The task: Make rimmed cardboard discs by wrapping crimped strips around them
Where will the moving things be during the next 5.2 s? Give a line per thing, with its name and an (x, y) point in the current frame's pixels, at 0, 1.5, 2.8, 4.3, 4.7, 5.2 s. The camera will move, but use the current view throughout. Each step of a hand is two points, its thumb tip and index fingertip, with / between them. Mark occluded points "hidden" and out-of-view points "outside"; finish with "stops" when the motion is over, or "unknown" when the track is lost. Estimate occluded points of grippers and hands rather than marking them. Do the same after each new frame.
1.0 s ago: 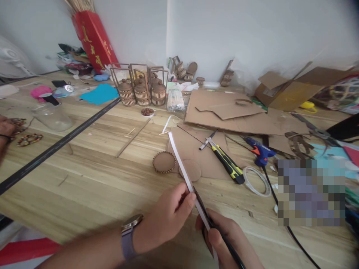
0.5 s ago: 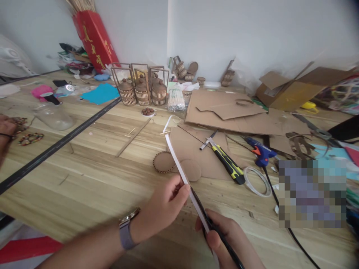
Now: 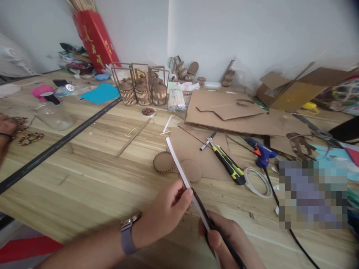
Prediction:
long cardboard strip: (198, 207) (201, 212) (204, 216) (207, 218) stops
right hand: (210, 235)/(205, 242) (208, 234)/(205, 240) (208, 230)/(209, 237) (207, 226)/(208, 237) (207, 226)/(202, 230) (206, 223)/(209, 234)

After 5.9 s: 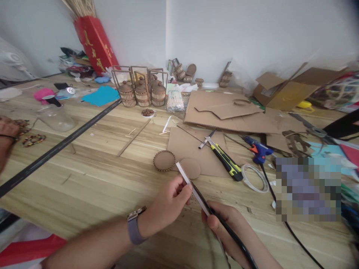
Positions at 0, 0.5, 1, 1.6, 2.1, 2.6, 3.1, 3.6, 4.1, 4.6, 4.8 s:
left hand: (193, 184)/(188, 195) (194, 186)/(189, 198) (188, 179)/(185, 189) (190, 183)/(187, 190) (191, 185)/(188, 191) (189, 181)/(185, 191) (190, 180)/(186, 192) (191, 180)/(186, 192) (190, 182)/(187, 193) (189, 179)/(184, 191) (188, 178)/(185, 191)
right hand: (204, 216)/(212, 228) (204, 215)/(208, 226) (203, 215)/(210, 227) (206, 217)/(211, 227) (205, 217)/(204, 224) (202, 218)/(209, 228) (205, 217)/(208, 226) (204, 216)/(204, 223) (201, 216)/(209, 226) (204, 218)/(204, 226) (204, 217)/(205, 226)

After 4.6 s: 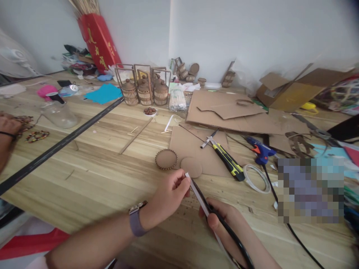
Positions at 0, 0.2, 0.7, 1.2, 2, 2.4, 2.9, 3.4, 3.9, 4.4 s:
black scissors: (215, 212) (216, 212) (213, 211) (212, 211) (213, 211) (212, 211) (212, 211) (212, 212) (217, 212) (227, 186)
long cardboard strip: (208, 214) (208, 215) (205, 213) (206, 213) (206, 214) (205, 215) (209, 227) (208, 232) (214, 231) (217, 218)
left hand: (191, 177)/(186, 190) (190, 177)/(187, 189) (189, 180)/(186, 190) (191, 181)/(189, 192) (191, 179)/(189, 189) (191, 180)/(189, 190) (194, 183)/(190, 191) (195, 183)/(190, 191) (193, 182)/(190, 191) (183, 169)/(179, 177)
right hand: (207, 216)/(206, 224) (207, 216)/(206, 224) (203, 212)/(210, 226) (202, 213)/(206, 224) (202, 216)/(203, 222) (199, 216)/(208, 225) (199, 212)/(205, 222) (197, 213)/(202, 221) (201, 206)/(207, 216) (230, 190)/(225, 177)

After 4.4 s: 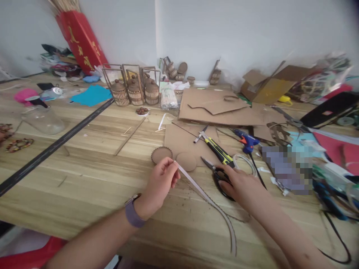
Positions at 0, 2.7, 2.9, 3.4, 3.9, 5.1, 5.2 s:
long cardboard strip: (212, 203) (243, 210) (199, 188) (203, 185) (200, 185) (257, 207) (257, 207)
left hand: (178, 163)/(176, 171) (205, 192)/(197, 196) (201, 188)/(201, 195) (198, 185)/(198, 197) (198, 186)/(200, 193) (197, 191)/(196, 193) (196, 190)/(196, 192)
right hand: (223, 179)/(218, 167) (278, 241)/(261, 237) (206, 187)/(200, 188) (202, 183)/(205, 196) (202, 183)/(204, 189) stops

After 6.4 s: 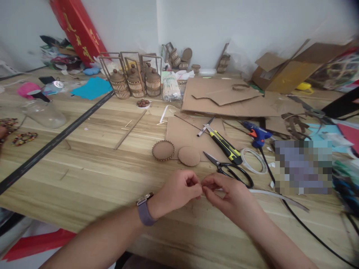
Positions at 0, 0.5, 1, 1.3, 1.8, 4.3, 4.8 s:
long cardboard strip: (256, 191) (254, 189) (205, 180) (207, 181) (211, 164) (234, 183) (228, 173)
white tape backing strip: hidden hidden (211, 177) (210, 179) (231, 161) hidden hidden
left hand: (200, 189)/(199, 192) (201, 189)/(198, 192) (200, 180)/(201, 177) (210, 185)/(211, 178) (196, 165)/(196, 162) (188, 159)/(187, 167) (193, 161)/(190, 164)
right hand: (205, 188)/(201, 192) (205, 187)/(203, 191) (208, 173)/(212, 179) (207, 175)/(211, 180) (234, 161)/(236, 161) unknown

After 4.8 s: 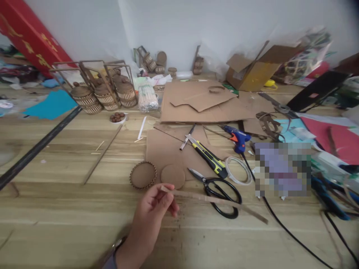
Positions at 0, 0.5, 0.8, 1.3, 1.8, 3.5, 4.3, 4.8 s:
long cardboard strip: (213, 200) (209, 217) (192, 210) (195, 207) (203, 195) (252, 216) (247, 211) (249, 210)
plain cardboard disc: (173, 176) (173, 176) (173, 176) (173, 176) (176, 176) hidden (178, 201) (180, 204)
left hand: (174, 192)/(173, 191) (183, 204)/(181, 198) (185, 204)/(182, 199) (184, 200)/(182, 193) (176, 184)/(170, 174) unknown

